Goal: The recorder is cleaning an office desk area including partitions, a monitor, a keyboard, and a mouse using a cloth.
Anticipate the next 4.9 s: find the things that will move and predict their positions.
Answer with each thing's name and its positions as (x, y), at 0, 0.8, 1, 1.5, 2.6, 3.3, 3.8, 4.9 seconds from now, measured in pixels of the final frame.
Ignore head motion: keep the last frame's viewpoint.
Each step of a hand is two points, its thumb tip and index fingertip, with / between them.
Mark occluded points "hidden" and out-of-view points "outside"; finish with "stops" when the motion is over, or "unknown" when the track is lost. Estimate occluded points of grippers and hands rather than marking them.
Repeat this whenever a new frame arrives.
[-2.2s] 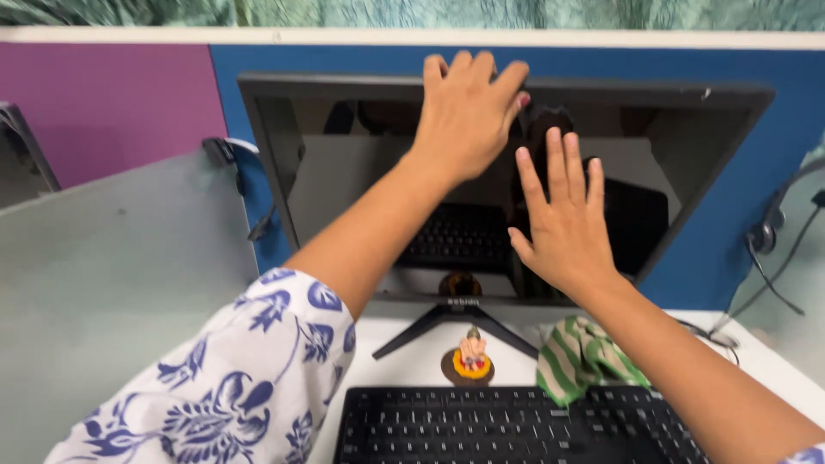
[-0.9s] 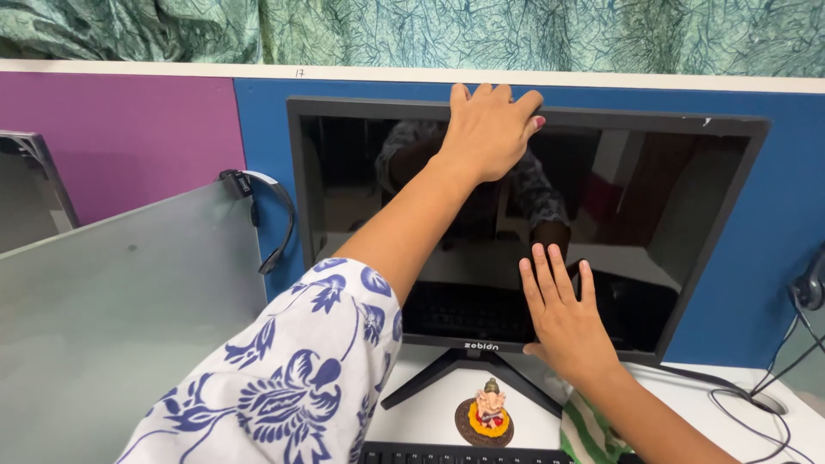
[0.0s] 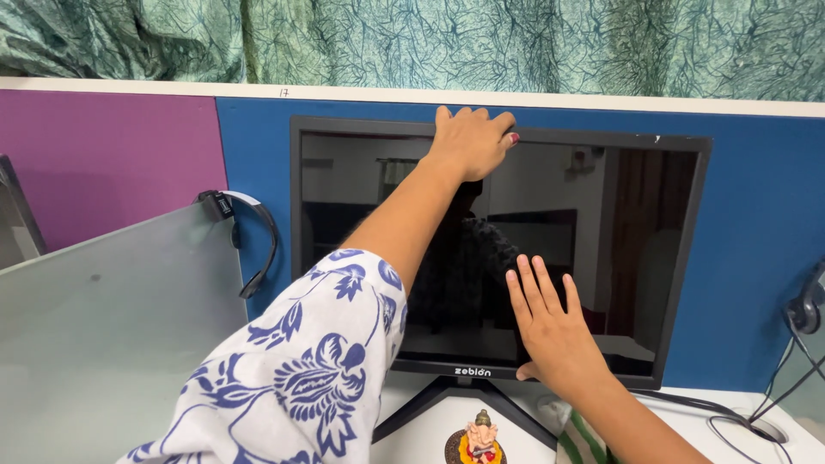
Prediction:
black Zebion monitor: (487, 258) (491, 267) (480, 279) stops
green and white striped cloth: (580, 441) (580, 441) (580, 441) (580, 441) (576, 423) (601, 422) (584, 422) (573, 451)
left hand: (512, 138)/(508, 128) (512, 155)/(509, 137) (505, 164)/(507, 132) (498, 220)/(486, 160) (559, 444)/(548, 424) (557, 413)/(552, 391) (536, 405)/(532, 392) (548, 426)/(545, 409)
right hand: (520, 381)/(511, 271) (529, 385)/(514, 281) (531, 384)/(510, 287) (537, 384)/(523, 285) (569, 429)/(593, 394) (626, 440)/(618, 414) (583, 428)/(602, 407) (522, 418)/(511, 405)

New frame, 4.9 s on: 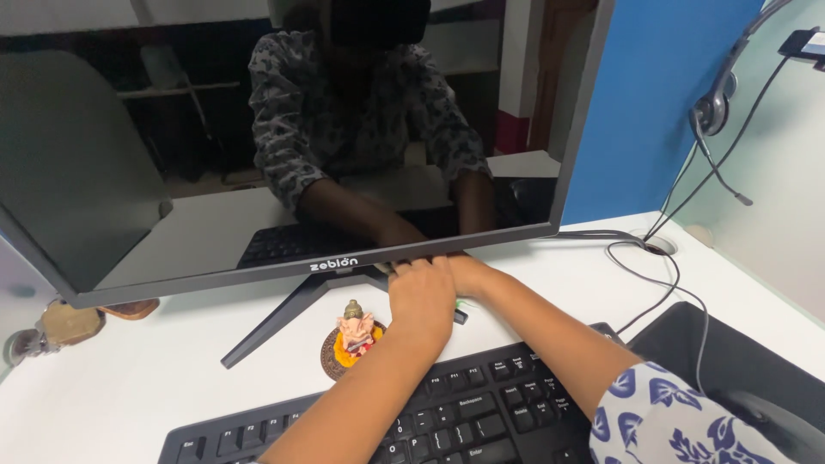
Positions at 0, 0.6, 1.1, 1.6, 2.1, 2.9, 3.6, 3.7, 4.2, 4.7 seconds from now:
green and white striped cloth: (460, 305) (507, 300) (508, 295) (506, 293) (614, 324) (564, 261) (652, 259) (664, 248) (666, 305) (642, 279)
left hand: (434, 287)/(432, 271) (446, 283)/(449, 275) (453, 290)/(460, 280) (471, 293)/(470, 273) (505, 291)/(478, 281) (555, 307)/(521, 252) (556, 301)/(523, 254) (566, 306)/(521, 257) (574, 310)/(518, 255) (568, 309)/(514, 255)
right hand: (413, 282)/(404, 271) (506, 301)/(487, 264) (501, 283)/(509, 270) (513, 311)/(494, 280) (608, 309)/(603, 299) (553, 236)/(537, 229) (659, 240)/(674, 253) (683, 238)/(685, 239) (675, 276)/(685, 281) (653, 274)/(650, 253)

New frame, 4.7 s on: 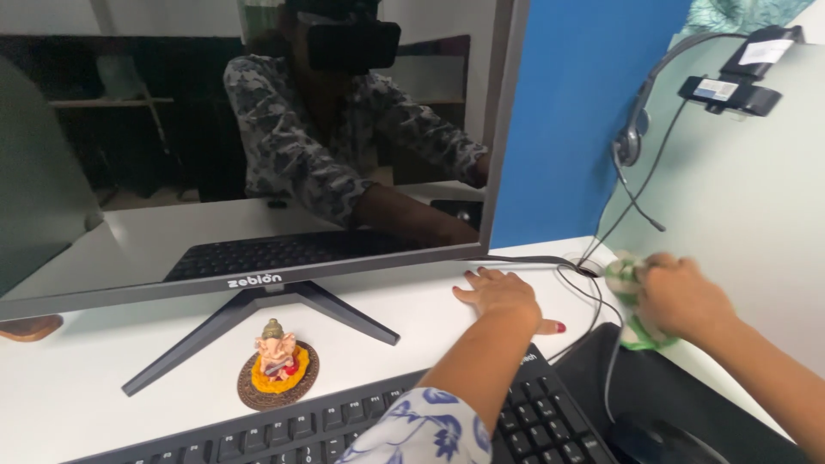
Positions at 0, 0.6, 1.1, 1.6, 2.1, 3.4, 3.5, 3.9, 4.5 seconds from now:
green and white striped cloth: (634, 299) (594, 273) (587, 271) (600, 275) (605, 287) (575, 160) (588, 114) (575, 202) (582, 185)
left hand: (563, 331)/(505, 274) (561, 342)/(499, 279) (560, 340)/(497, 275) (563, 340)/(498, 279) (570, 338)/(510, 287) (542, 314)/(539, 300) (553, 311)/(564, 299) (553, 291)/(554, 247) (547, 267)/(550, 222)
right hand: (645, 294)/(640, 272) (585, 262)/(562, 256) (571, 251)/(552, 252) (595, 254)/(581, 247) (594, 262)/(590, 257) (593, 182)/(575, 157) (598, 142)/(597, 95) (591, 242)/(552, 217) (600, 221)/(589, 185)

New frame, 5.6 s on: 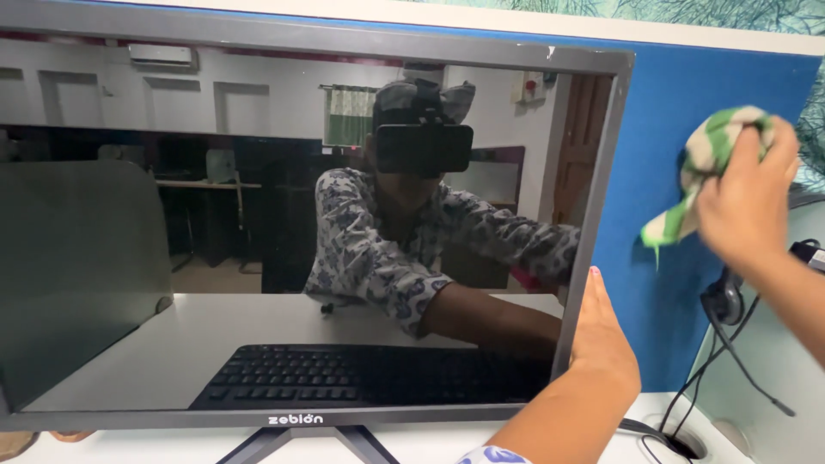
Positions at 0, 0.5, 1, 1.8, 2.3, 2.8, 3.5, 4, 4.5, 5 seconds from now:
green and white striped cloth: (712, 157) (632, 312) (704, 409) (672, 409) (691, 450) outside outside (624, 431) (542, 377) (584, 395)
left hand: (591, 357)/(591, 310) (606, 375)/(594, 323) (608, 428)/(611, 421) outside/(561, 401) (649, 423)/(620, 398) (730, 451)/(731, 416) (590, 432)/(565, 421) (517, 424)/(524, 410) (531, 419)/(516, 373) (555, 407)/(535, 408)
right hand: (715, 180)/(737, 141) (629, 360)/(616, 317) (715, 390)/(701, 367) (673, 396)/(649, 366) (703, 442)/(704, 434) outside (719, 442)/(696, 407) (615, 419)/(609, 404) (555, 385)/(525, 364) (592, 396)/(560, 379)

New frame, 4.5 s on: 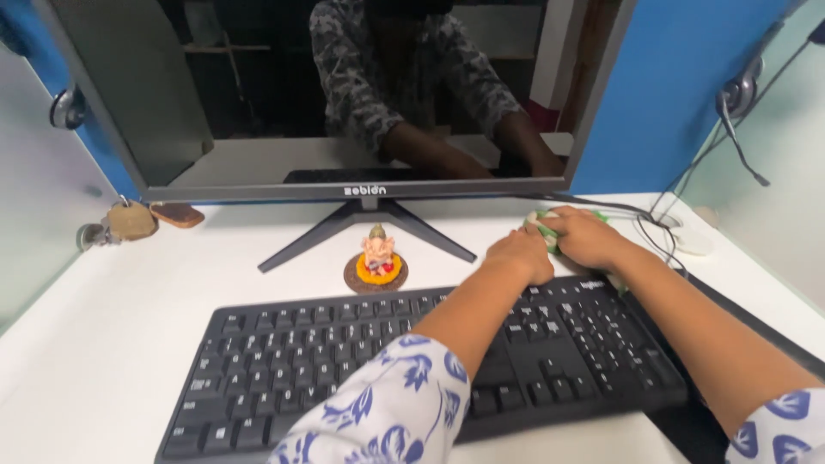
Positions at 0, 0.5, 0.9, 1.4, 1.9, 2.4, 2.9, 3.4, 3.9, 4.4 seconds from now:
green and white striped cloth: (552, 232) (590, 244) (619, 260) (622, 277) (648, 321) (755, 359) outside (773, 300) (821, 344) outside
black Logitech keyboard: (425, 363) (425, 363) (425, 363) (445, 357) (451, 368) (519, 418) stops
left hand: (540, 264)/(527, 228) (565, 249)/(544, 254) (588, 259)/(558, 264) (609, 304)/(577, 260) (584, 349)/(589, 293) (707, 413)/(683, 339) outside/(790, 386) outside/(756, 338) (818, 387)/(723, 311) (728, 314)/(722, 302)
right hand: (564, 237)/(536, 222) (599, 244)/(569, 232) (638, 248)/(610, 226) (651, 289)/(620, 262) (673, 334)/(630, 301) (783, 358)/(747, 306) outside (771, 306)/(756, 271) (821, 347)/(784, 309) outside

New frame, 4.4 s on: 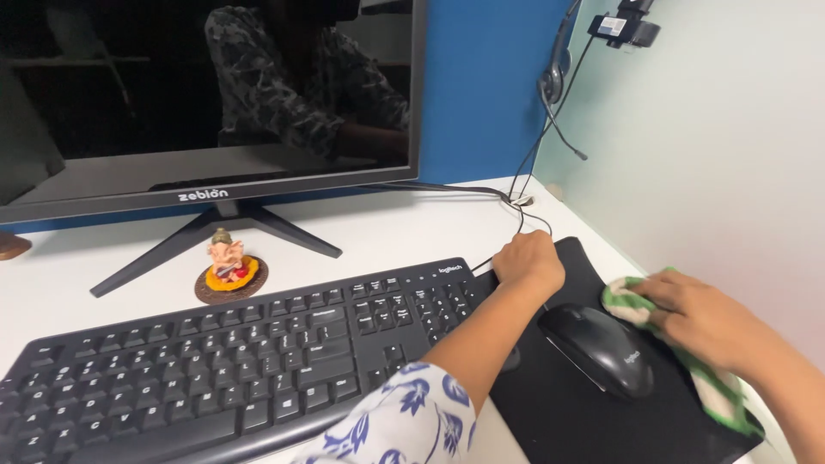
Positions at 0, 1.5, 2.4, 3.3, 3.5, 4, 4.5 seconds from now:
green and white striped cloth: (664, 329) (768, 435) (720, 442) outside stops
black mouse pad: (606, 374) (587, 319) (588, 305) (597, 318) (609, 315) (616, 340) (641, 364)
black wired mouse: (597, 348) (597, 348) (597, 348) (597, 348) (615, 308) (608, 314) (644, 318)
left hand: (544, 265)/(543, 256) (647, 418)/(633, 411) (620, 361)/(646, 345) (516, 358)/(521, 333) (532, 344)/(545, 325) (540, 329)/(548, 318) (526, 321)/(532, 320)
right hand: (652, 317)/(631, 286) (761, 408)/(755, 370) (718, 423)/(724, 394) (643, 329)/(643, 308) (674, 308)/(669, 292) (664, 305)/(675, 298) (721, 295)/(718, 284)

